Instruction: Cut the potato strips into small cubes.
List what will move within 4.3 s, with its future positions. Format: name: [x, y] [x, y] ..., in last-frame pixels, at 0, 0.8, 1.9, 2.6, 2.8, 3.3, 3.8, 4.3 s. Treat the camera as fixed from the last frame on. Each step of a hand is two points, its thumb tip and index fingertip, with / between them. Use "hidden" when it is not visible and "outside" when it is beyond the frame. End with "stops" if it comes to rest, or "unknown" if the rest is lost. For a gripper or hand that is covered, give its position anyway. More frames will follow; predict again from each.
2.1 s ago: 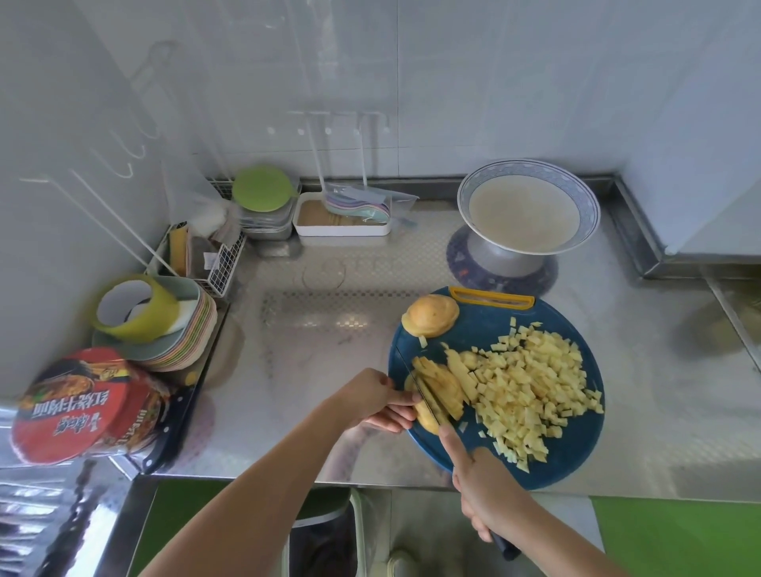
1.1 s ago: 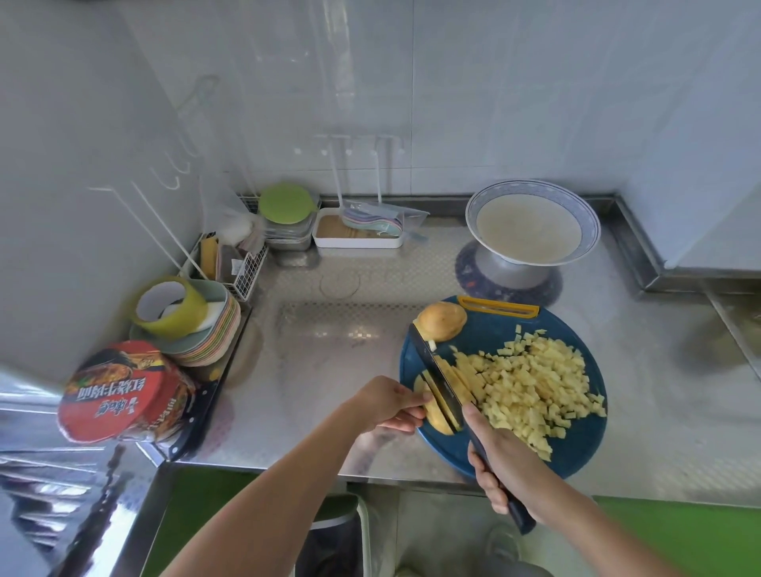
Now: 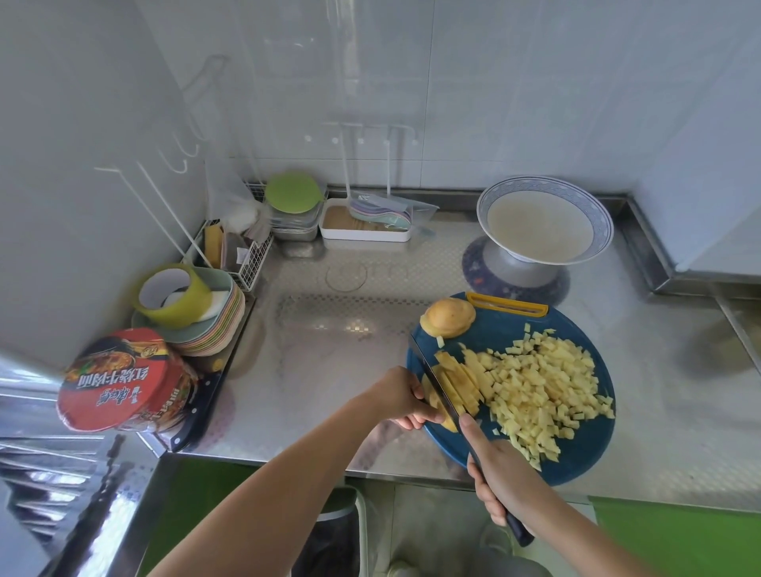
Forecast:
black-handled kitchen knife: [463, 431] [456, 427] [495, 418] [507, 419] [506, 419] [527, 409] [529, 415] [470, 419]
left hand: [443, 422]/[421, 403] [441, 424]/[418, 401] [472, 431]/[420, 357] [451, 414]/[428, 366] [436, 405]/[424, 365] [449, 377]/[436, 346] [435, 362]/[427, 366] [442, 397]/[423, 411]
right hand: [457, 414]/[479, 476] [455, 412]/[477, 467] [495, 411]/[515, 475] [506, 412]/[523, 472] [506, 415]/[521, 472] [523, 404]/[538, 465] [523, 404]/[541, 466] [467, 405]/[495, 462]

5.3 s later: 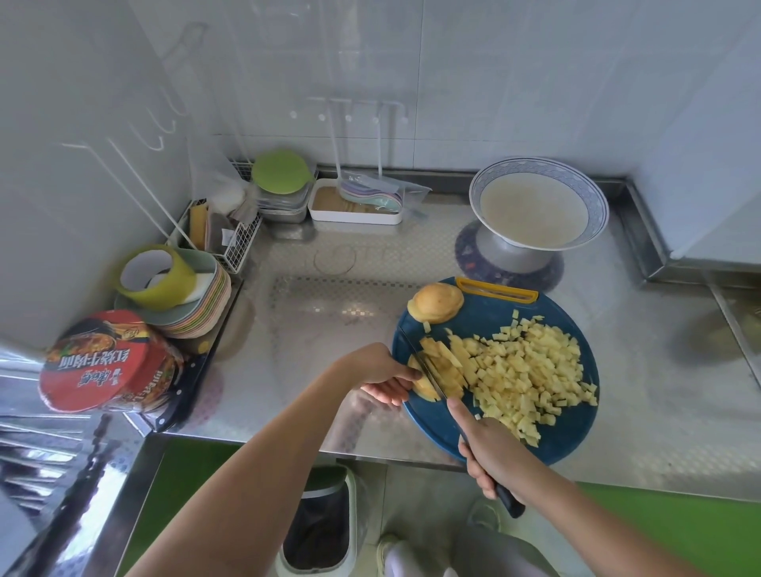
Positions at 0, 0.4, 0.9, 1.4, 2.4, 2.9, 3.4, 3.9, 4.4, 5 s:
black-handled kitchen knife: [449, 407] [447, 406] [439, 406] [442, 404] [445, 409] [519, 375] [535, 385] [528, 361] [534, 338] [542, 329]
bunch of potato strips: [438, 370] [437, 370] [438, 370] [437, 369] [441, 367] [445, 375] [464, 381] [466, 374] [450, 367] [445, 361]
left hand: [422, 379]/[408, 392] [420, 379]/[407, 392] [421, 381]/[408, 389] [416, 382]/[409, 387] [423, 383]/[412, 392] [441, 340]/[415, 374] [493, 366]/[480, 338] [473, 341]/[465, 331] [431, 365]/[443, 382] [467, 356]/[411, 341]
right hand: [448, 395]/[472, 452] [446, 394]/[466, 453] [437, 393]/[460, 449] [435, 391]/[459, 449] [441, 396]/[459, 452] [518, 362]/[540, 425] [509, 389]/[564, 415] [506, 359]/[554, 389] [529, 335]/[574, 378] [540, 329]/[578, 372]

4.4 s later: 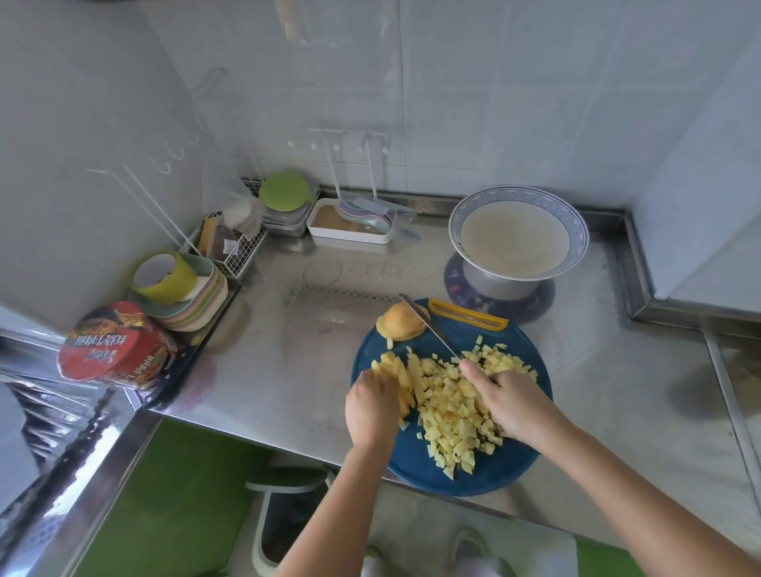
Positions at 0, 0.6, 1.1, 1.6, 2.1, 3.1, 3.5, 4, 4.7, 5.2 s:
black-handled kitchen knife: [465, 364] [474, 356] [475, 356] [480, 357] [485, 355] [489, 355] [483, 358] [484, 364] [476, 393] [468, 397]
left hand: [378, 379]/[385, 396] [418, 375]/[369, 355] [417, 372]/[373, 356] [417, 358]/[370, 354] [410, 352]/[399, 357] [410, 367]/[399, 375] [411, 382]/[389, 377] [416, 377]/[363, 367] [409, 398]/[380, 351] [415, 375]/[401, 344]
right hand: [459, 361]/[499, 408] [469, 355]/[506, 402] [470, 354]/[507, 403] [476, 355]/[511, 400] [485, 352]/[520, 397] [490, 354]/[520, 399] [485, 359]/[516, 404] [485, 365]/[521, 412] [472, 388]/[496, 443] [466, 393]/[479, 451]

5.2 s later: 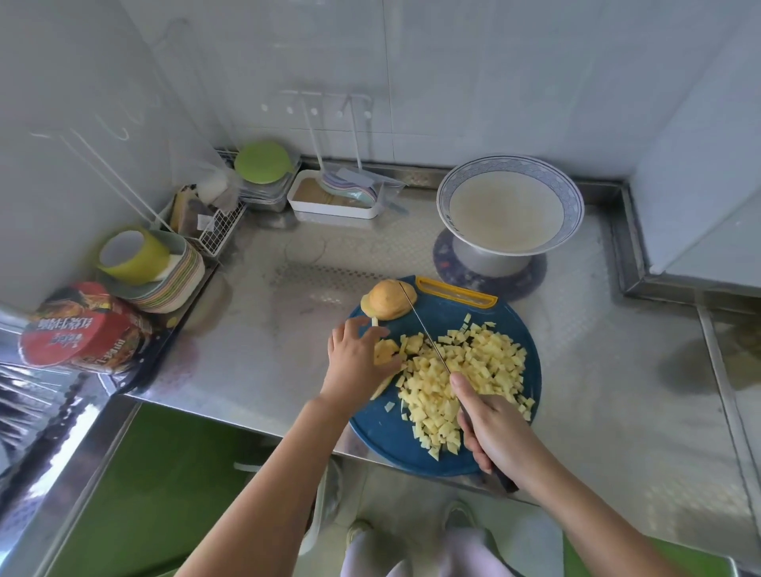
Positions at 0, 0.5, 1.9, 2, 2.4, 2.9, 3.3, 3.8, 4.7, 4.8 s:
black-handled kitchen knife: [452, 378] [458, 382] [433, 401] [431, 405] [409, 420] [404, 421] [402, 411] [397, 425] [395, 426] [399, 421]
left hand: [400, 356]/[386, 324] [398, 320]/[396, 322] [388, 415]/[372, 348] [383, 416]/[372, 346] [383, 413]/[374, 339] [390, 398]/[370, 348] [380, 395]/[375, 346] [378, 394]/[367, 348] stops
right hand: [450, 375]/[463, 434] [457, 377]/[471, 440] [428, 392]/[445, 450] [426, 396]/[438, 455] [404, 405]/[409, 466] [399, 410]/[400, 471] [398, 398]/[396, 454] [394, 420]/[386, 481] [393, 416]/[395, 480] [396, 409]/[400, 470]

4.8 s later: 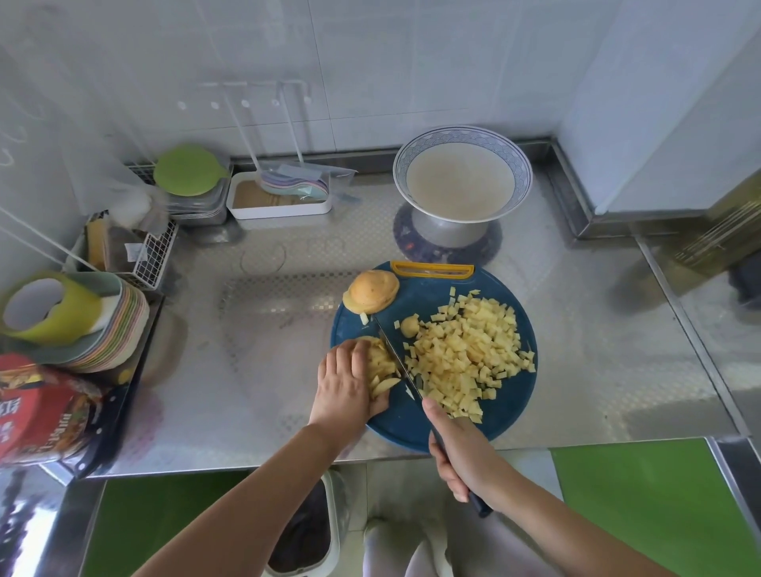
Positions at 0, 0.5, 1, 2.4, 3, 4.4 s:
black-handled kitchen knife: [427, 408] [428, 402] [415, 411] [415, 400] [433, 401] [411, 411]
right hand: [420, 397]/[442, 455] [423, 388]/[447, 444] [409, 403]/[424, 456] [413, 391]/[432, 449] [425, 381]/[443, 437] [402, 396]/[426, 455]

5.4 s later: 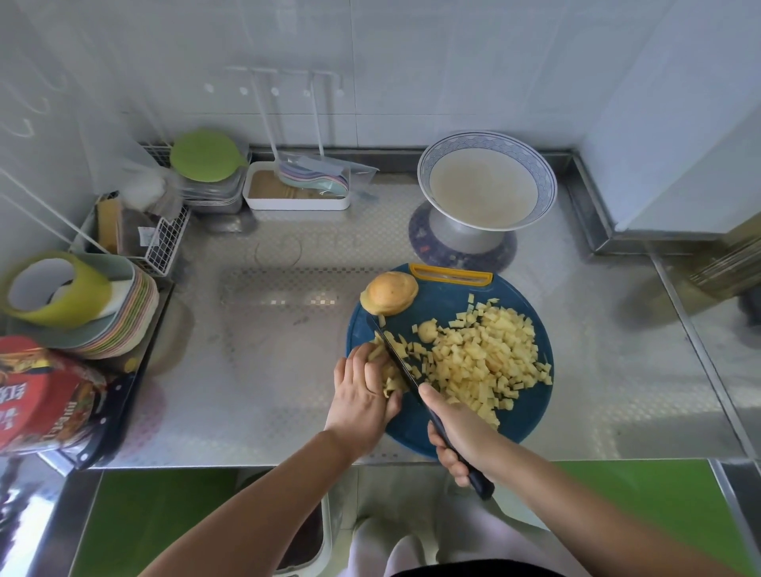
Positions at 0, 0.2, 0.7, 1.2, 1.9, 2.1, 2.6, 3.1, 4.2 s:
black-handled kitchen knife: [427, 401] [410, 398] [426, 402] [437, 408] [446, 418] [437, 424] [418, 419] [419, 410] [407, 397]
left hand: [398, 384]/[382, 353] [402, 379]/[379, 354] [409, 393]/[382, 354] [414, 411]/[407, 372] [401, 408]/[391, 383] [398, 397]/[374, 356] [392, 389]/[365, 351] stops
right hand: [420, 383]/[441, 438] [408, 389]/[422, 437] [424, 388]/[435, 442] [436, 395]/[440, 454] [446, 404]/[452, 467] [437, 409]/[448, 472] [418, 410]/[439, 472] [412, 389]/[437, 451] [402, 382]/[424, 436]

